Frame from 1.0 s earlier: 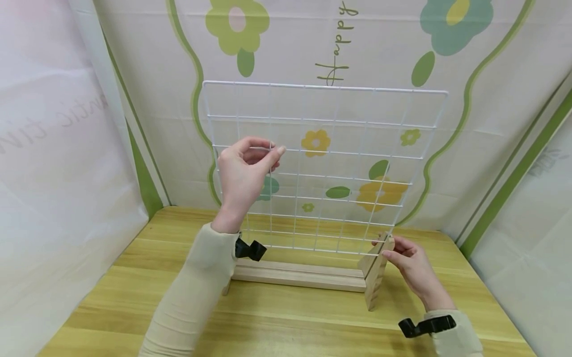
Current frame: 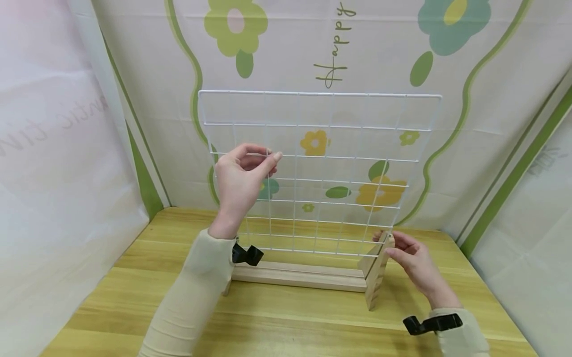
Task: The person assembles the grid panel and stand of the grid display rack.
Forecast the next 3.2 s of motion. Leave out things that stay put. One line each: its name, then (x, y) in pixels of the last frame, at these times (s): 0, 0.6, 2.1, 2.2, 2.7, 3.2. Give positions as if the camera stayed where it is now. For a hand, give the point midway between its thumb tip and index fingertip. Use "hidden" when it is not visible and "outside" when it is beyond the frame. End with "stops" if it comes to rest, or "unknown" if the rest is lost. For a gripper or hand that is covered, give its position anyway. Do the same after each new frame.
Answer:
left hand: (275, 153) (275, 157) (210, 172) (214, 174) (218, 176) (218, 178)
right hand: (387, 241) (410, 193) (408, 191) (407, 192) stops

